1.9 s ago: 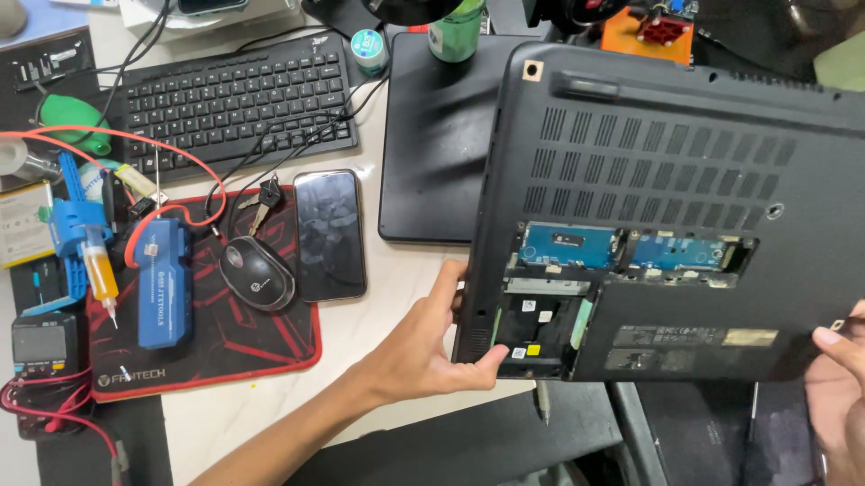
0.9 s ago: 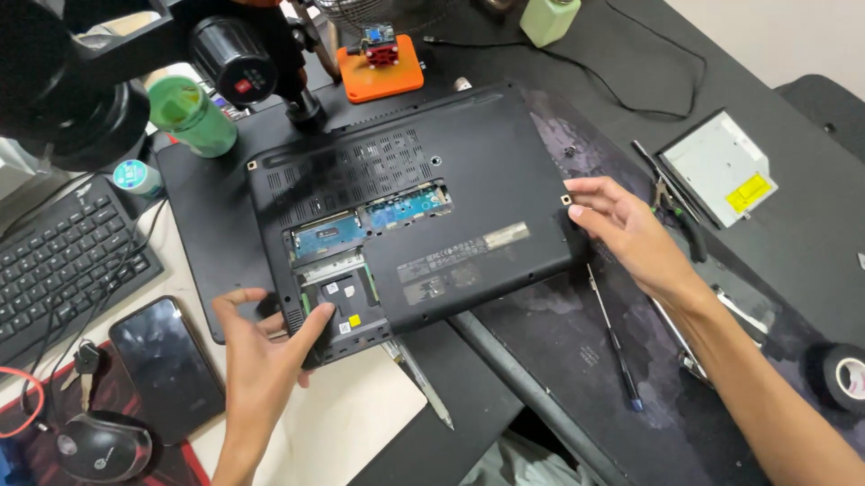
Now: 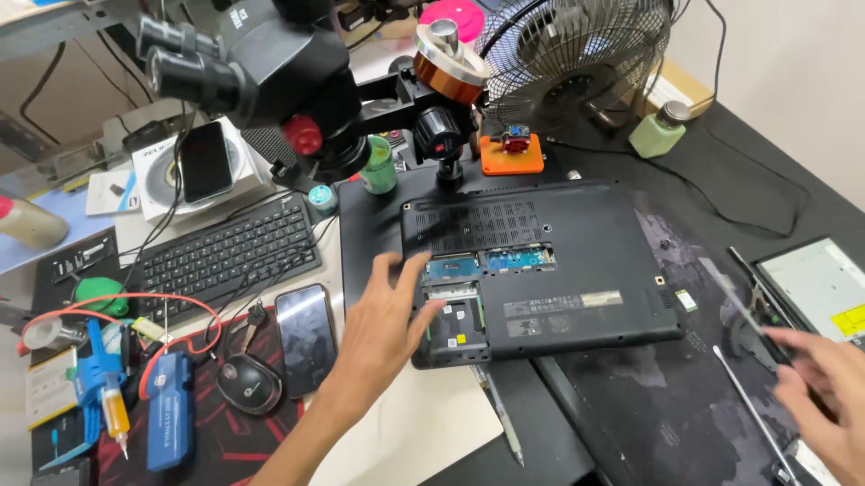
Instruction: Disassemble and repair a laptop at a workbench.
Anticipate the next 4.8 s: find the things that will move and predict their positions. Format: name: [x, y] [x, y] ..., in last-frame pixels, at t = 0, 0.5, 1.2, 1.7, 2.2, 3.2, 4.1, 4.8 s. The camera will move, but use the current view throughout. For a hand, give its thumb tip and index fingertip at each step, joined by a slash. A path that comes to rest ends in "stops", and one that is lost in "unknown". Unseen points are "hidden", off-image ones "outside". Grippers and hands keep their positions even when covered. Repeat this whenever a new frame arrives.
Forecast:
black screwdriver with blue cap: [757, 324] [466, 230] [453, 216] [484, 213] [487, 216] [497, 199] hidden outside
left hand: [440, 301]/[422, 256] [420, 273]/[423, 269] [431, 278]/[436, 266] [435, 280]/[428, 267] [431, 289]/[423, 277] [375, 236]/[371, 227] [657, 238]/[656, 236] [641, 206]/[653, 198]
right hand: [775, 379]/[773, 340] [485, 241]/[478, 200] [461, 233]/[501, 169] [512, 210]/[566, 170] [528, 210]/[575, 164] [554, 197]/[624, 179] unknown

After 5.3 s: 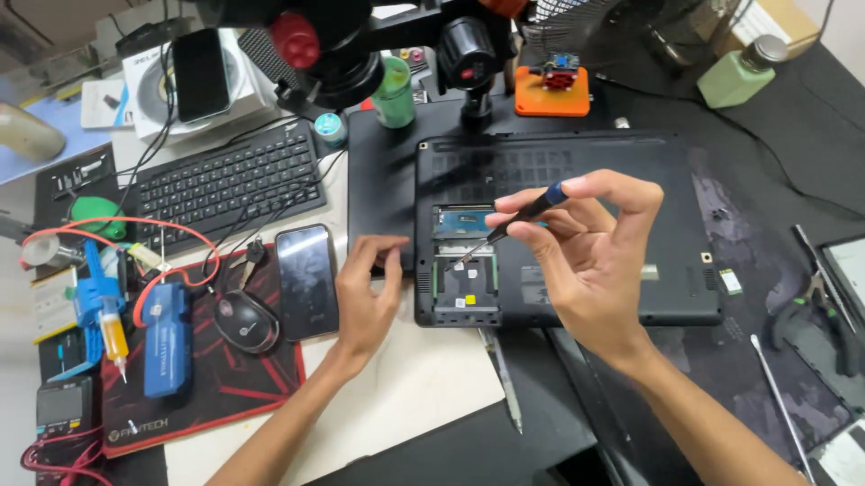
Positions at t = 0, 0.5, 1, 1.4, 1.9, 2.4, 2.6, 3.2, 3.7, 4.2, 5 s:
black screwdriver with blue cap: [507, 227] [441, 219] [407, 216] [405, 214] [403, 214] [412, 212] [418, 208] [403, 208] [416, 207] [412, 205] [410, 215]
left hand: [397, 252]/[403, 239] [410, 283]/[411, 262] [416, 280]/[413, 267] stops
right hand: [523, 227]/[576, 189] [451, 226]/[475, 185] [401, 227]/[422, 207] [390, 229]/[410, 195] [405, 224]/[412, 201] [410, 216]/[417, 190] [407, 226]/[421, 195] [403, 230]/[410, 199] [415, 221]/[424, 194] [413, 226]/[417, 189] [411, 234]/[421, 201]

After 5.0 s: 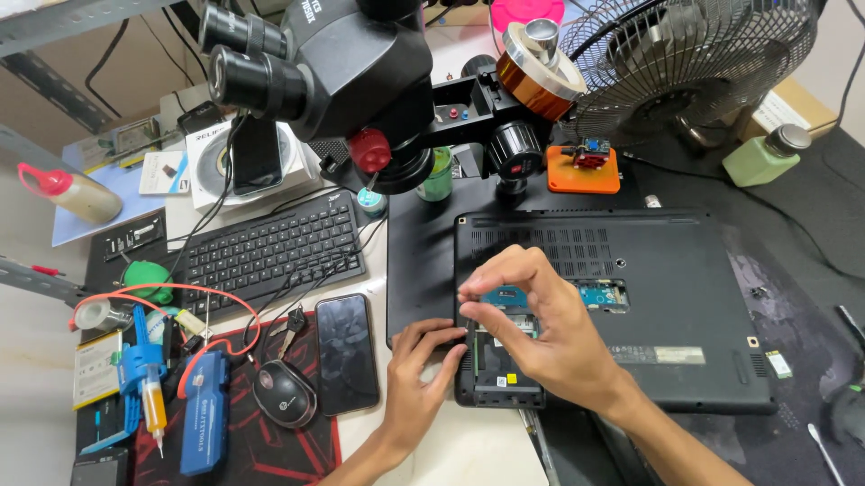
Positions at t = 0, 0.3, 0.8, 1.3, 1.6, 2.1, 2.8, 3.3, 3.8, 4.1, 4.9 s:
black screwdriver with blue cap: [469, 300] [469, 304] [476, 294] [472, 301] [476, 297] [531, 298] outside outside outside [860, 332] [762, 312]
left hand: [460, 351]/[457, 335] [459, 350]/[457, 335] [459, 352]/[457, 335] [459, 352]/[456, 336] [458, 353]/[457, 334] [454, 349]/[451, 340] [722, 318]/[720, 308] [751, 281]/[749, 278] [751, 295]/[758, 275] [633, 304]/[633, 267] [479, 329]/[477, 249]
right hand: [469, 317]/[481, 287] [466, 320]/[479, 289] [477, 312]/[482, 282] [469, 324]/[479, 284] [481, 315]/[485, 281] [545, 310]/[569, 273] outside outside outside [862, 317]/[864, 276] [724, 311]/[747, 296]

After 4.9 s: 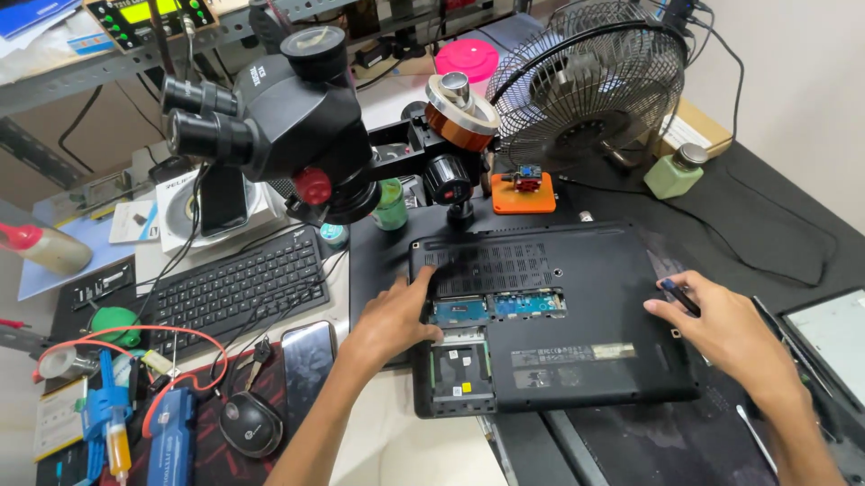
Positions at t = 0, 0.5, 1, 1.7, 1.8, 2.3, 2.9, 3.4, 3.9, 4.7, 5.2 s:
black laptop bottom cover: [551, 319] [546, 315] [563, 304] [566, 305] [567, 305] [578, 328] [857, 334] outside outside outside outside
laptop body with blue motherboard: [534, 305] [534, 305] [534, 305] [534, 305] [534, 305] [534, 305] [534, 305] [534, 305] [534, 305] [534, 305] [584, 281]
black screwdriver with blue cap: [683, 300] [685, 299] [713, 277] [727, 282] [727, 282] [767, 347] outside outside outside [776, 449] [708, 427]
left hand: [438, 339]/[431, 265] [437, 336]/[429, 261] [435, 335]/[429, 260] [428, 324]/[426, 247] [429, 323]/[427, 248] [440, 319]/[451, 256] [673, 285]/[694, 251] [810, 270]/outside [798, 272]/[858, 252] [715, 298]/[730, 269] [505, 244]/[498, 212]
right hand: [651, 302]/[671, 288] [655, 304]/[678, 295] [680, 282]/[677, 285] [697, 290]/[690, 280] [698, 296]/[693, 287] [716, 348]/[731, 348] outside outside outside [768, 402]/[763, 366] [695, 358]/[702, 314]

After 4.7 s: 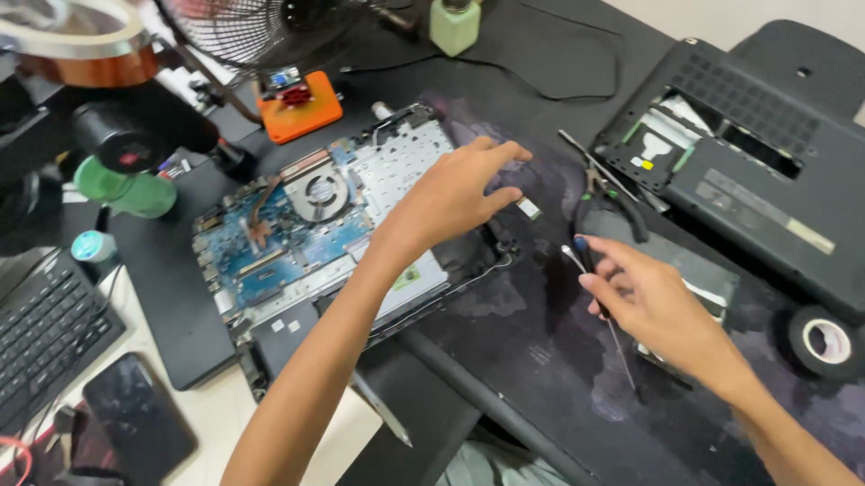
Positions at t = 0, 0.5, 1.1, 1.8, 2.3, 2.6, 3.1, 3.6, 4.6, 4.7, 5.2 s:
laptop body with blue motherboard: [351, 250] [353, 256] [370, 274] [322, 297] stops
black screwdriver with blue cap: [608, 317] [533, 324] stops
small Wi-Fi card with white label: [528, 208] [528, 208] [528, 208] [528, 208] [512, 199] [506, 208] [383, 182] [378, 188] stops
left hand: [517, 195]/[525, 156] [294, 211]/[269, 174] [304, 233]/[280, 195] [345, 228]/[317, 184] [352, 210]/[342, 183] [345, 202]/[338, 192] [344, 208]/[338, 194] [329, 216]/[337, 190] [332, 213]/[339, 191] [332, 213]/[339, 191] [332, 221]/[339, 194]
right hand: [589, 281]/[583, 243] [520, 262]/[516, 213] [479, 234]/[492, 203] [441, 298]/[470, 245] [509, 210]/[522, 196] [506, 212]/[523, 202] [382, 177]/[377, 173] [374, 183]/[376, 183] [363, 193]/[367, 182] [363, 196]/[366, 183] [363, 201]/[361, 178]

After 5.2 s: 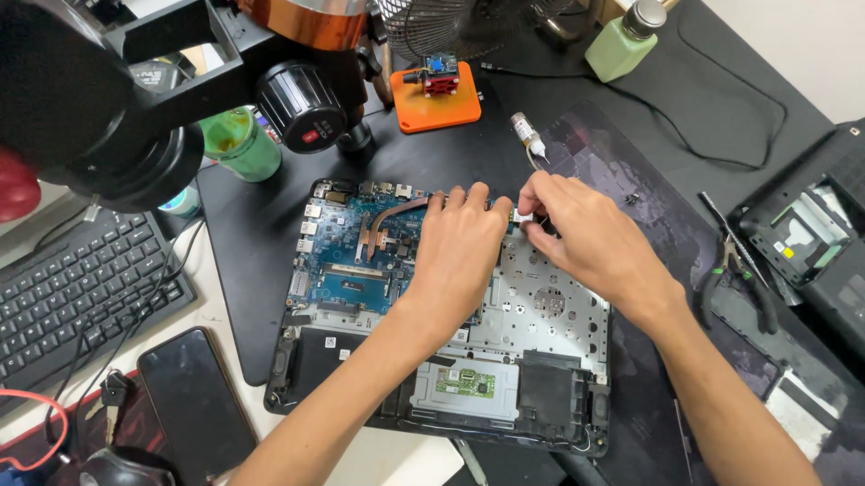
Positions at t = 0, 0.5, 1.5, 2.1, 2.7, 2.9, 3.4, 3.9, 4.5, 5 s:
laptop body with blue motherboard: [443, 319] [443, 319] [456, 324] [442, 326] [430, 357] stops
black screwdriver with blue cap: [680, 425] [680, 425] [555, 208] [412, 244] [387, 263] [382, 264] [353, 273] [359, 283] [371, 273] [383, 267]
left hand: [477, 239]/[495, 213] [478, 230]/[496, 212] [436, 218]/[443, 202] [360, 229]/[374, 217] [418, 269]/[444, 260] [411, 262]/[433, 255] [410, 266]/[419, 255] [409, 270]/[435, 256] [422, 277]/[444, 242] [431, 262]/[448, 239]
right hand: [527, 231]/[536, 207] [567, 236]/[582, 196] [562, 183]/[637, 133] [445, 236]/[480, 184] [408, 255]/[443, 211] [400, 258]/[432, 210] [404, 248]/[414, 210] [410, 258]/[427, 230] [427, 237]/[447, 199] [430, 238]/[445, 196]

